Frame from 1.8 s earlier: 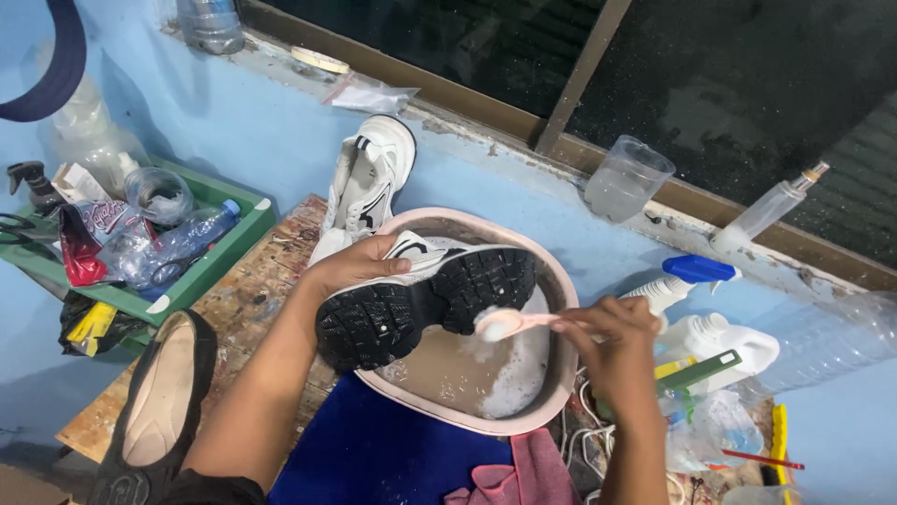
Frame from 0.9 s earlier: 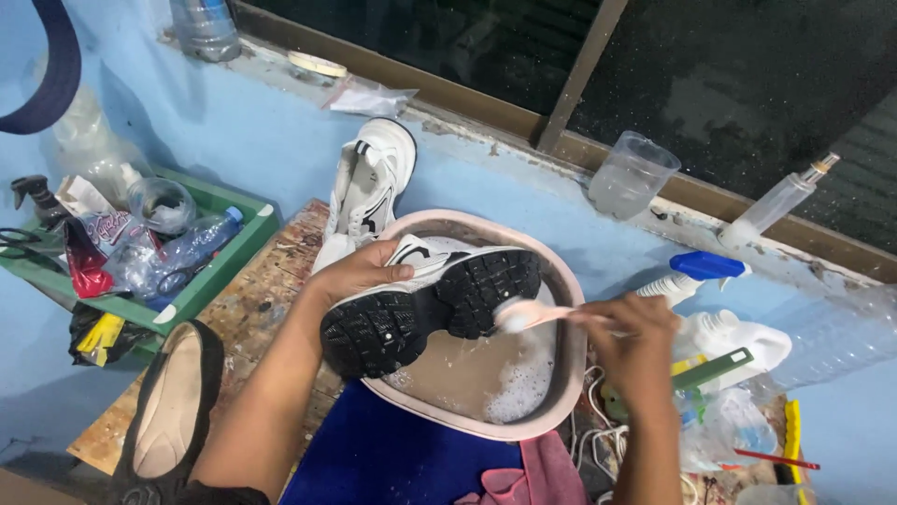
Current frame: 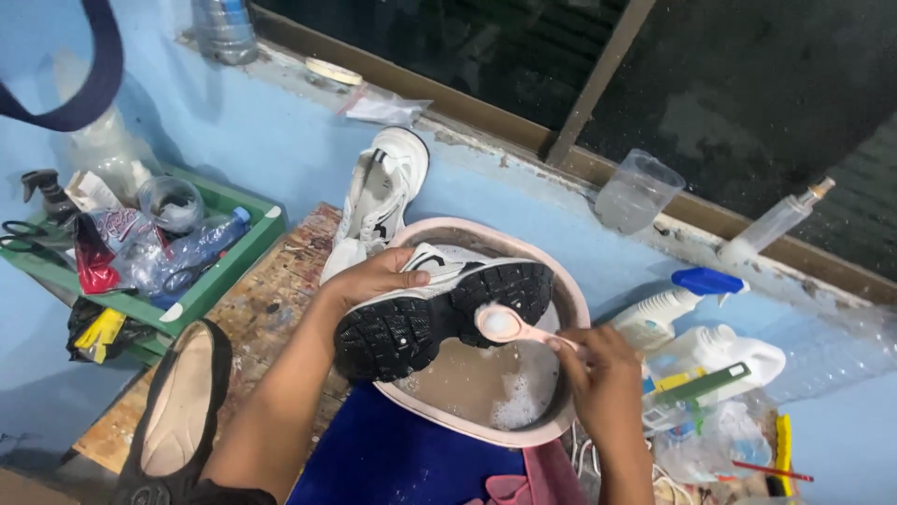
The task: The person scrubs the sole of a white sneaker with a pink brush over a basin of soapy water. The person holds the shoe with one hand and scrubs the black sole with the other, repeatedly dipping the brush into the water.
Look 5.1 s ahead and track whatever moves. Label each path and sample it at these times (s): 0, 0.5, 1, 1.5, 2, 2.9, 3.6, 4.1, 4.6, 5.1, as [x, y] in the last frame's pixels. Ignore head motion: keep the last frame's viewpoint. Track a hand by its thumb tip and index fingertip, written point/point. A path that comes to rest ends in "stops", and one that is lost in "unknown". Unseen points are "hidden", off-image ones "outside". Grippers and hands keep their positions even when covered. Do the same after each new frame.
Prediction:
white sneaker with black sole: [442, 311] [442, 313] [445, 312] [443, 311] [443, 312] [444, 313] [448, 312] [475, 281] [457, 279] [451, 314]
pink scrub brush: [538, 335] [555, 329] [577, 324] [577, 348] [541, 364] [569, 327] [511, 387] [520, 333] [510, 387] [583, 332]
left hand: [430, 279]/[444, 263] [430, 280]/[446, 266] [427, 276]/[445, 266] [426, 277]/[442, 262] [430, 276]/[438, 252] [433, 280]/[447, 266] [434, 277]/[446, 257] [454, 251]/[461, 239] [440, 249]/[442, 232] [426, 269]/[433, 267]
right hand: [553, 342]/[556, 340] [572, 344]/[573, 341] [598, 338]/[601, 338] [593, 357]/[595, 354] [558, 366]/[552, 362] [589, 339]/[590, 333] [521, 388]/[519, 383] [534, 349]/[538, 338] [520, 393]/[520, 392] [608, 344]/[601, 335]

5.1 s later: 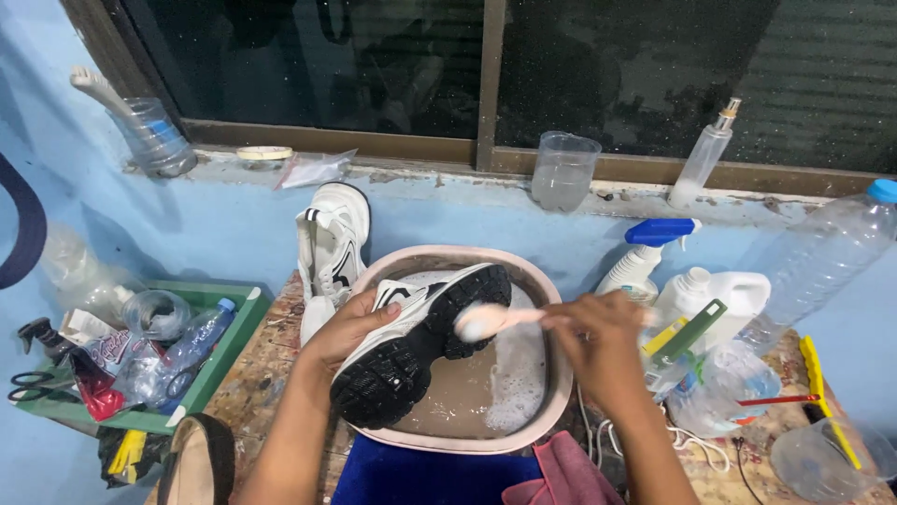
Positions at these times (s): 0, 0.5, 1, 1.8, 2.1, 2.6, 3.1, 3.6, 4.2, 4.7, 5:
pink scrub brush: [524, 316] [551, 298] [515, 316] [490, 392] [528, 306] [550, 307] [554, 304] [563, 316] [573, 304] [540, 355] [483, 395]
left hand: [381, 304]/[389, 299] [396, 312]/[405, 309] [402, 318]/[408, 311] [388, 315]/[397, 300] [386, 319]/[399, 304] [385, 318]/[399, 297] [378, 319]/[395, 294] [380, 317]/[395, 291] [383, 316]/[393, 304] [381, 315]/[398, 295] [387, 314]/[400, 297]
right hand: [551, 320]/[541, 313] [569, 309]/[567, 303] [536, 326]/[536, 309] [497, 395]/[500, 386] [545, 317]/[544, 314] [568, 317]/[566, 311] [577, 315]/[567, 311] [582, 324]/[578, 318] [599, 312]/[594, 310] [551, 352]/[551, 357] [491, 395]/[493, 390]

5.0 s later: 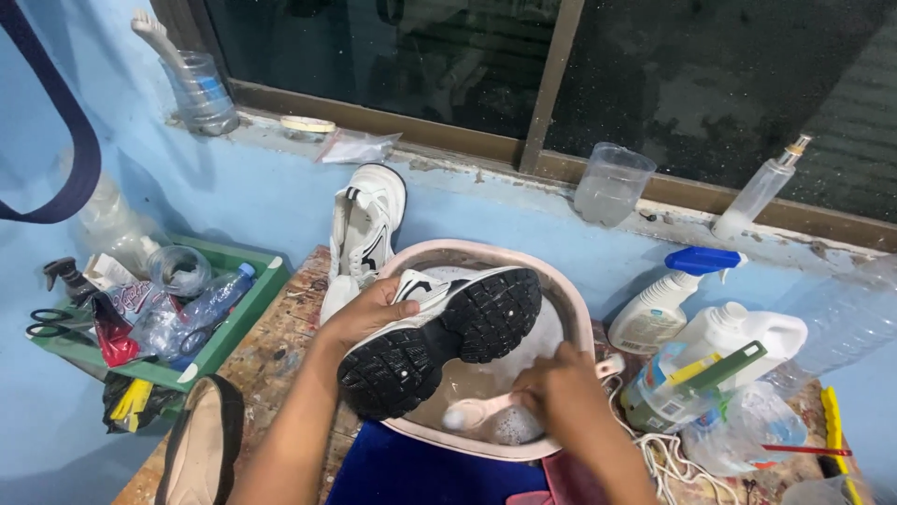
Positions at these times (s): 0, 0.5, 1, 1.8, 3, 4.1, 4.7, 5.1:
white sneaker with black sole: [437, 337] [437, 336] [435, 338] [425, 335] [423, 333] stops
pink scrub brush: [505, 401] [556, 323] [566, 311] [557, 343] [574, 309] [559, 295] [533, 302] [502, 339]
left hand: [421, 306]/[432, 290] [421, 308]/[436, 296] [421, 309]/[436, 295] [412, 309]/[423, 298] [403, 309]/[417, 293] stops
right hand: [513, 402]/[516, 397] [573, 335]/[568, 327] [584, 325]/[581, 316] [575, 361]/[582, 354] [586, 319]/[588, 316] [571, 300]/[575, 295] [552, 315]/[546, 317] [523, 346]/[522, 339]

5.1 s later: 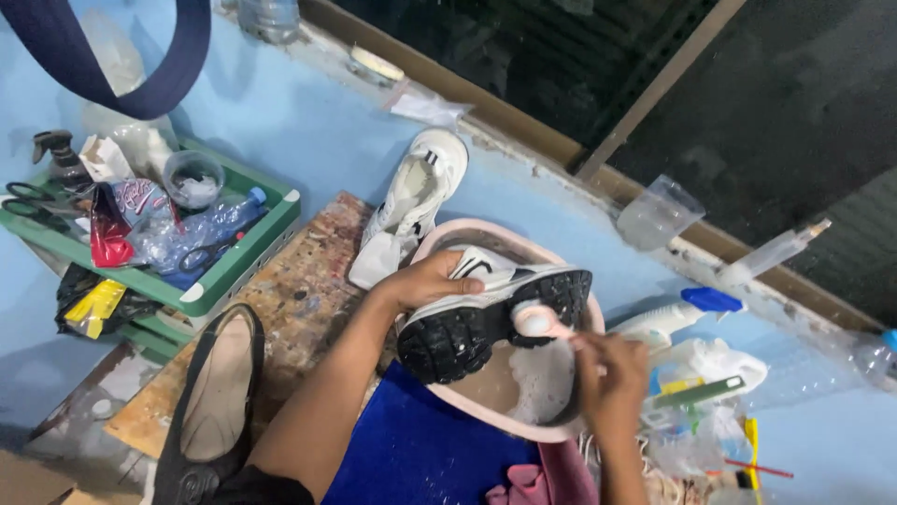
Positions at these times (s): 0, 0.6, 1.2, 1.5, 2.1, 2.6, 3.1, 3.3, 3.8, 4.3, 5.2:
white sneaker with black sole: [491, 309] [484, 287] [485, 302] [483, 302] [483, 302] [488, 292] [497, 265] [496, 265] [511, 254] [530, 235] [511, 230]
pink scrub brush: [565, 332] [580, 337] [599, 305] [565, 312] [582, 323] [549, 381] [521, 323] [512, 329] [598, 359] [563, 371] [536, 322]
left hand: [482, 286]/[494, 272] [476, 258]/[490, 233] [483, 270]/[489, 261] [482, 274]/[488, 263] [498, 285]/[511, 258] [483, 263]/[487, 252] [478, 235]/[480, 233] [480, 235]/[481, 232] [499, 235]/[494, 221] [497, 229]/[495, 202] [475, 219]/[470, 199]
right hand: [586, 343]/[585, 336] [594, 344]/[584, 342] [610, 319]/[609, 314] [570, 323]/[573, 320] [595, 331]/[609, 331] [555, 380]/[571, 381] [529, 331]/[528, 325] [521, 333]/[520, 331] [606, 362]/[606, 361] [579, 384]/[579, 377] [543, 322]/[546, 323]

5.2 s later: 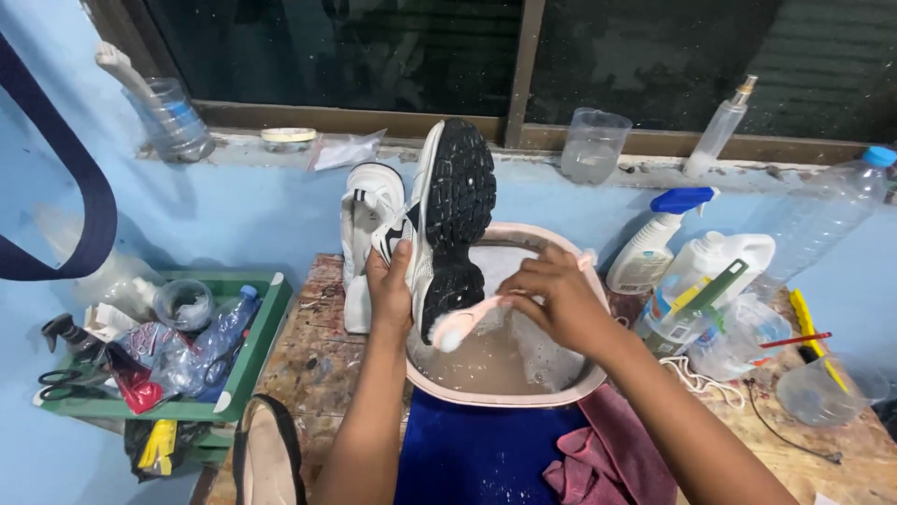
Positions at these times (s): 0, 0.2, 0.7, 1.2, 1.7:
white sneaker with black sole: [443, 230] [431, 222] [458, 221] [486, 226] [469, 230]
pink scrub brush: [491, 303] [526, 298] [515, 309] [526, 312] [554, 336]
left hand: [404, 236]/[396, 219] [397, 238]/[390, 224] [418, 232]/[424, 239] [446, 234]/[458, 232] [432, 242]/[430, 223]
right hand: [497, 301]/[500, 301] [546, 301]/[550, 302] [526, 310]/[524, 304] [536, 312]/[538, 305] [561, 334]/[571, 325]

